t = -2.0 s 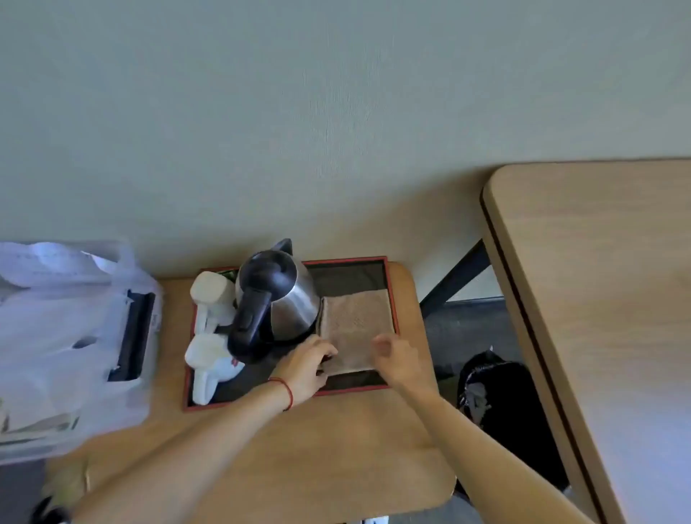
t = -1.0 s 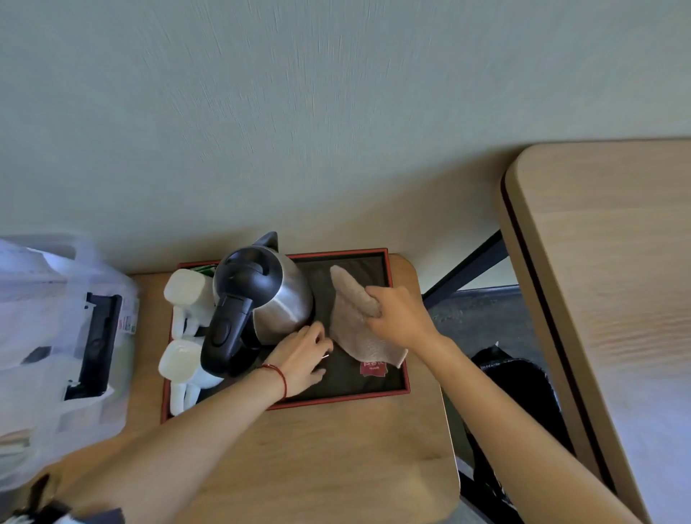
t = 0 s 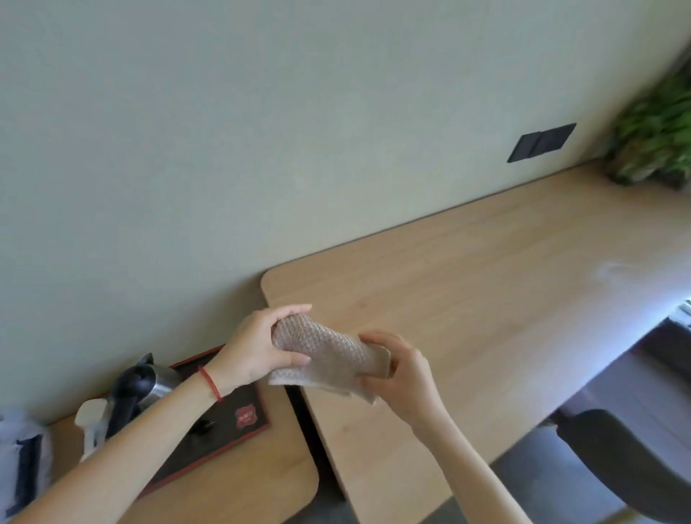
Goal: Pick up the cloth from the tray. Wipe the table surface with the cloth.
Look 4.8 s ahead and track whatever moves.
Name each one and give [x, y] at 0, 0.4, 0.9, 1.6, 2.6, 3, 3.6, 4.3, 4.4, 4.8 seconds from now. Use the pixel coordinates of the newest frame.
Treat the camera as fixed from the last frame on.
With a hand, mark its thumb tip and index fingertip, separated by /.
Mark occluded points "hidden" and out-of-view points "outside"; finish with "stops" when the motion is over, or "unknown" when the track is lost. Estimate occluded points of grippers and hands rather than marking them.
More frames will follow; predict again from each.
beige cleaning cloth: [328, 357] [501, 316] [614, 284] [596, 304] [673, 274] [621, 261] [597, 259] [669, 274] [649, 289] [654, 276]
left hand: [312, 364]/[316, 310] [464, 321]/[462, 316] [562, 285]/[542, 272] [556, 310]/[545, 299] stops
right hand: [359, 384]/[355, 340] [525, 309]/[512, 301] [613, 296]/[621, 282] [579, 321]/[583, 300] [664, 284]/[661, 264] [598, 269]/[592, 250] [578, 266]/[567, 250] [662, 284]/[652, 270] [643, 302]/[634, 284] [661, 291]/[649, 269]

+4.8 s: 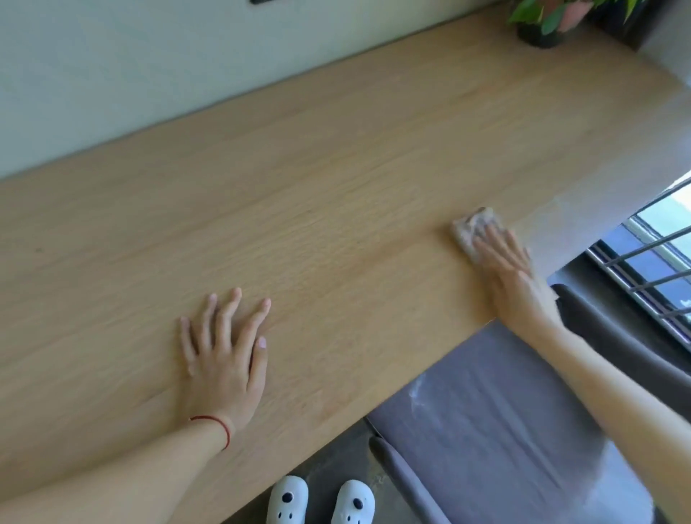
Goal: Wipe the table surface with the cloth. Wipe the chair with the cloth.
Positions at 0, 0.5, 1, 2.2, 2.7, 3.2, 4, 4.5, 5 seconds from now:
beige cleaning cloth: [488, 243] [362, 220] [453, 185] [423, 208] [446, 268] [348, 376] [509, 474] [464, 413] [438, 392]
left hand: [259, 340]/[262, 308] [259, 340]/[262, 308] [259, 339]/[263, 305] [218, 340]/[201, 313] [222, 335]/[198, 312] [225, 332]/[199, 310] [431, 488]/[391, 481] [426, 486]/[401, 487] [423, 484]/[399, 486]
right hand: [501, 269]/[486, 229] [348, 235]/[332, 204] [432, 186]/[427, 162] [409, 209]/[399, 185] [454, 292]/[440, 263] [356, 402]/[330, 378] [508, 457]/[514, 440] [469, 415]/[459, 388] [444, 394]/[418, 382]

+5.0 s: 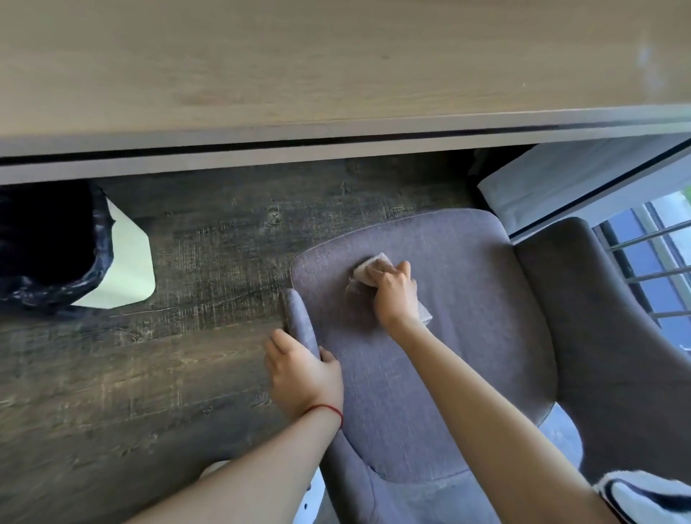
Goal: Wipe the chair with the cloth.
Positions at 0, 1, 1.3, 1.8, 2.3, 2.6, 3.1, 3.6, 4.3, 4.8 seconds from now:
beige cleaning cloth: [383, 283] [385, 281] [343, 297] [370, 284] [356, 323] [346, 317] [483, 451] outside outside outside
left hand: [321, 350]/[292, 341] [325, 352]/[294, 340] [325, 352]/[293, 341] [325, 351]/[294, 339] [324, 352]/[291, 340] [323, 349]/[292, 337] [372, 455]/[389, 411] outside outside outside
right hand: [388, 286]/[366, 267] [396, 291]/[371, 266] [343, 304]/[325, 279] [369, 286]/[357, 260] [361, 318]/[339, 299] [351, 321]/[331, 305] [518, 417]/[522, 374] unknown

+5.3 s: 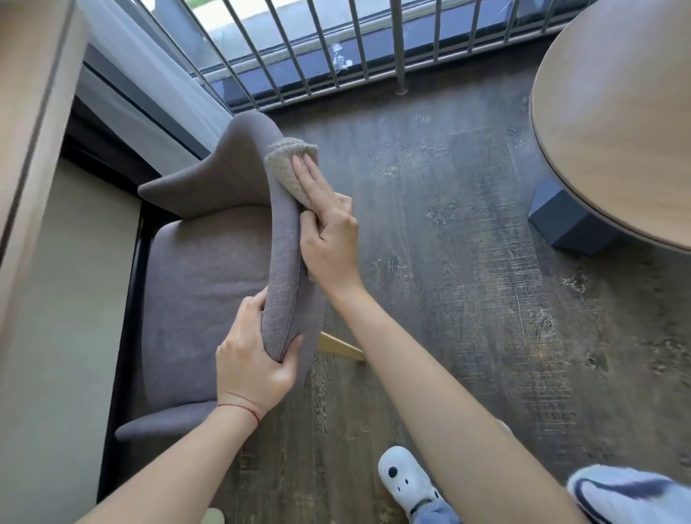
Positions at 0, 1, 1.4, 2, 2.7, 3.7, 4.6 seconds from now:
beige cleaning cloth: [294, 175] [317, 245] [327, 253] [319, 217] [332, 239] [320, 285] outside
right hand: [309, 218]/[297, 169] [317, 283]/[310, 233] [335, 272]/[327, 231] [330, 226]/[316, 191] [343, 247]/[333, 204] [324, 277]/[315, 231] unknown

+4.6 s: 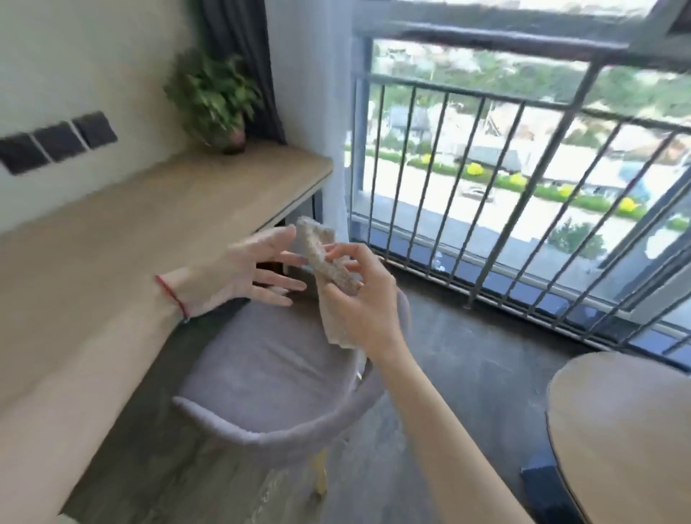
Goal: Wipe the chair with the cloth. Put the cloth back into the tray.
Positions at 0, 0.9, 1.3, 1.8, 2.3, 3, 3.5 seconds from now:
beige cleaning cloth: [328, 279] hidden hidden hidden outside outside outside

